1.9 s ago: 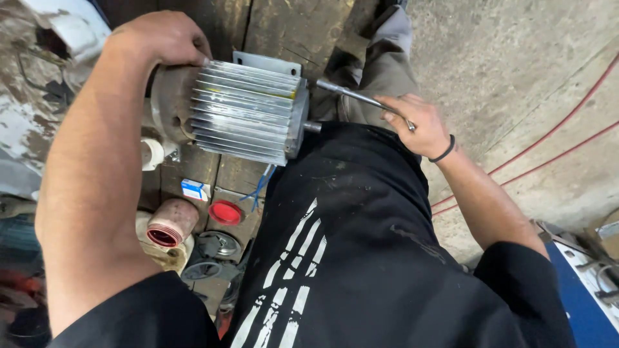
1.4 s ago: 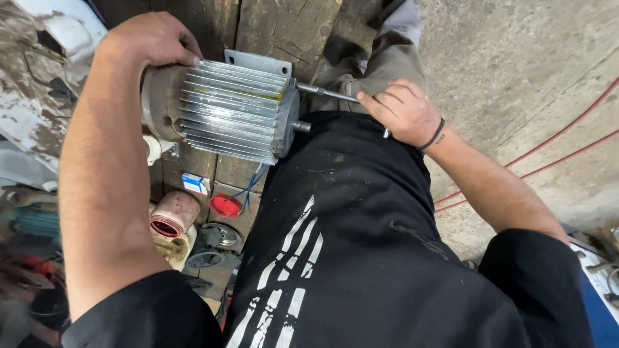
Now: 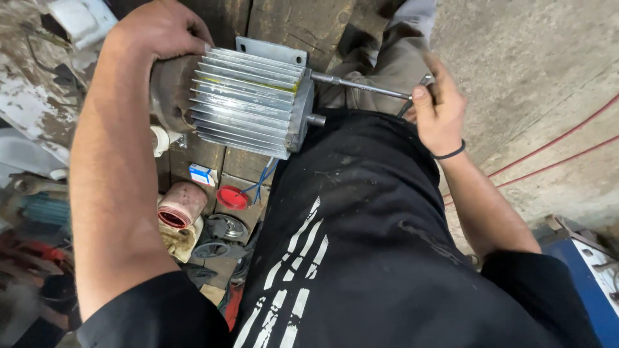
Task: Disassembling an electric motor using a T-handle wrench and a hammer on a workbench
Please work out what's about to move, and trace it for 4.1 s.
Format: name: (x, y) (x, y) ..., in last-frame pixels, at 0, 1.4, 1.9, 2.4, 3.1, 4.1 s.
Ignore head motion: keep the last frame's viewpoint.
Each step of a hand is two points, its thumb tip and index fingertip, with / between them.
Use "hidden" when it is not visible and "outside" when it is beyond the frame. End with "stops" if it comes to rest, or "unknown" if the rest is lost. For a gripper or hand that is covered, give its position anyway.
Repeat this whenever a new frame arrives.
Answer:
T-handle socket wrench: (375, 90) (366, 89) (371, 86) (370, 82) (398, 24) outside
left hand: (204, 50)/(211, 48) (209, 54)/(217, 51) (205, 48)/(218, 43) (202, 48)/(217, 48) (180, 20)/(181, 19) unknown
right hand: (417, 85)/(426, 55) (381, 93)/(371, 86) (447, 87)/(404, 77) (429, 70)/(400, 89) (458, 23)/(435, 45) outside

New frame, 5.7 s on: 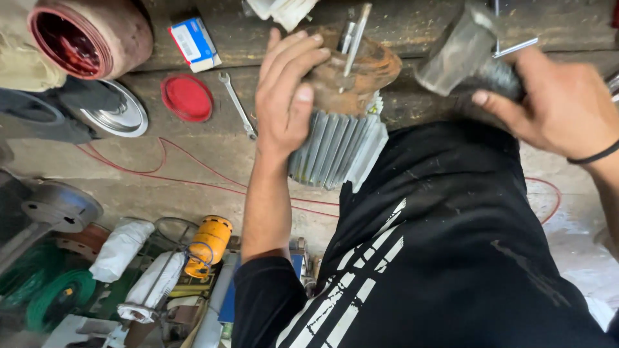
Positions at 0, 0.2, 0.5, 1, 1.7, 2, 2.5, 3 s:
finned electric motor: (340, 124) (335, 128) (332, 133) (325, 136) (331, 132) (334, 136) (321, 124) (323, 117)
hammer with dark handle: (474, 63) (467, 34) (433, 43) (444, 39) (584, 121) (469, 42) (546, 67) (498, 107)
left hand: (304, 89)/(326, 59) (297, 89)/(323, 62) (292, 88)/(319, 66) (281, 92)/(311, 75) (289, 80)/(314, 71) (293, 88)/(319, 73) (245, 133)/(247, 120) (308, 169)/(307, 167)
right hand: (481, 100)/(507, 60) (475, 70)/(508, 27) (447, 75)/(470, 36) (464, 76)/(486, 40) (507, 71)/(525, 36) (477, 80)/(502, 40) (552, 95)/(577, 68) (348, 31)/(346, 17)

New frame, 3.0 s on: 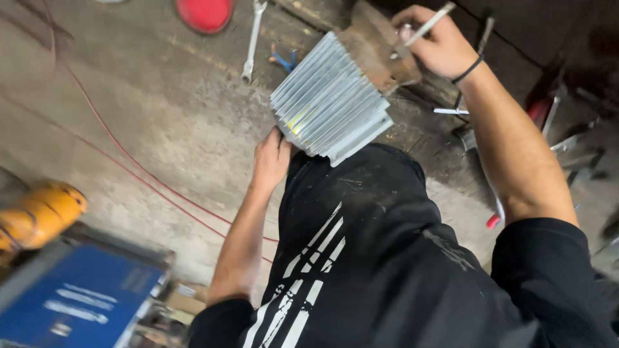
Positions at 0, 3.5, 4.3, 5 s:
finned electric motor: (343, 89) (328, 115) (381, 177) (421, 173)
left hand: (286, 140)/(283, 139) (272, 79)/(290, 67) (335, 165)/(344, 147) (372, 129)/(375, 108)
right hand: (402, 32)/(399, 25) (278, 69)/(308, 56) (363, 175)/(369, 133) (439, 181)/(429, 150)

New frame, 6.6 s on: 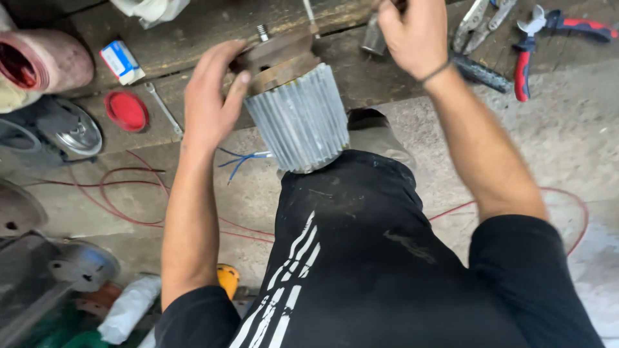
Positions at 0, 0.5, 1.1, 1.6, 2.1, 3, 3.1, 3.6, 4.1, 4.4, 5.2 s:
finned electric motor: (293, 104) (287, 105) (286, 91) (278, 84) (281, 83) (281, 86) (280, 86) (278, 84) (278, 86) (280, 88) (290, 102)
T-handle socket wrench: hidden (373, 152) (347, 172) (349, 172) (346, 167) (351, 170) (348, 169) (351, 169) (345, 164) (351, 167) (353, 175)
left hand: (246, 72)/(245, 44) (295, 50)/(301, 55) (303, 40)/(301, 40) (296, 35)/(294, 35) (297, 35)/(297, 35) (298, 35)/(298, 37) (297, 35)/(297, 36) (295, 34)/(294, 32) (296, 34)/(297, 32) (297, 34)/(299, 37) (302, 38)/(303, 45)

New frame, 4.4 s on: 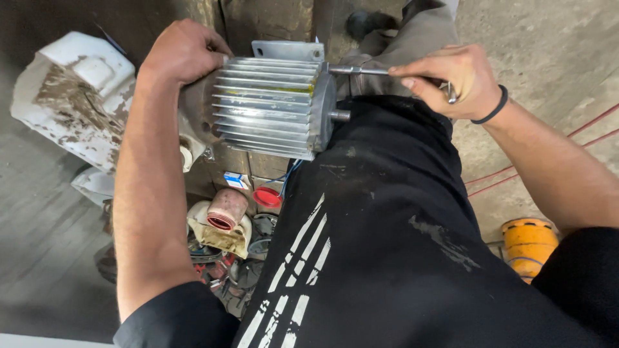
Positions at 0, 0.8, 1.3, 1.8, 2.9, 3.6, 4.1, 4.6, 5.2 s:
finned electric motor: (259, 104) (277, 101) (277, 99) (271, 105) (250, 116) (250, 116) (250, 116) (250, 116) (261, 113)
T-handle socket wrench: (383, 72) (391, 77) (392, 80) (397, 76) outside (224, 32) (140, 133) hidden hidden
long thin bolt: hidden hidden hidden hidden hidden hidden (206, 204) (279, 206) (290, 241)
left hand: (219, 61)/(229, 57) (224, 57)/(238, 54) (230, 48)/(237, 48) (221, 57)/(230, 61) (169, 141)/(169, 139) (132, 148)/(124, 135) (186, 244)/(189, 213) (227, 222)/(242, 208) (239, 266)/(253, 241)
right hand: (401, 78)/(394, 74) (412, 72)/(411, 60) (416, 63)/(414, 66) (421, 52)/(435, 71) outside (247, 13)/outside (240, 228)/(244, 199) (345, 142)/(361, 100) (339, 92)/(359, 113)

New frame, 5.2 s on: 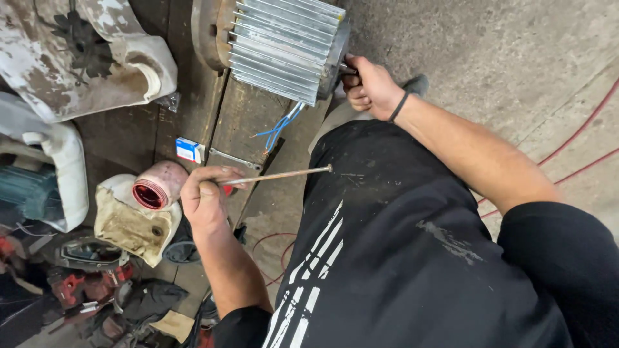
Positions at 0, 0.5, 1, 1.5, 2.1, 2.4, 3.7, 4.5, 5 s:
finned electric motor: (276, 43) (272, 46) (266, 60) (266, 60) (266, 60) (266, 60) (269, 49) (271, 50) (266, 45)
long thin bolt: (271, 177) (286, 172) (320, 154) (323, 145) (323, 120) (384, 83) (286, 62) (273, 59) (278, 52)
left hand: (206, 187)/(225, 173) (229, 180)/(246, 170) (271, 163)/(287, 157) (270, 154)/(293, 146) (248, 133)/(264, 118) (225, 127)/(226, 111) (211, 50)/(216, 23) (207, 41)/(205, 31) (211, 41)/(201, 35)
right hand: (347, 57)/(360, 80) (349, 54)/(329, 65) (361, 138)/(355, 152) (366, 140)/(368, 134) (369, 124)/(371, 116) (420, 94)/(418, 91) (330, 89)/(341, 59) (327, 79)/(331, 72) (327, 79)/(337, 72)

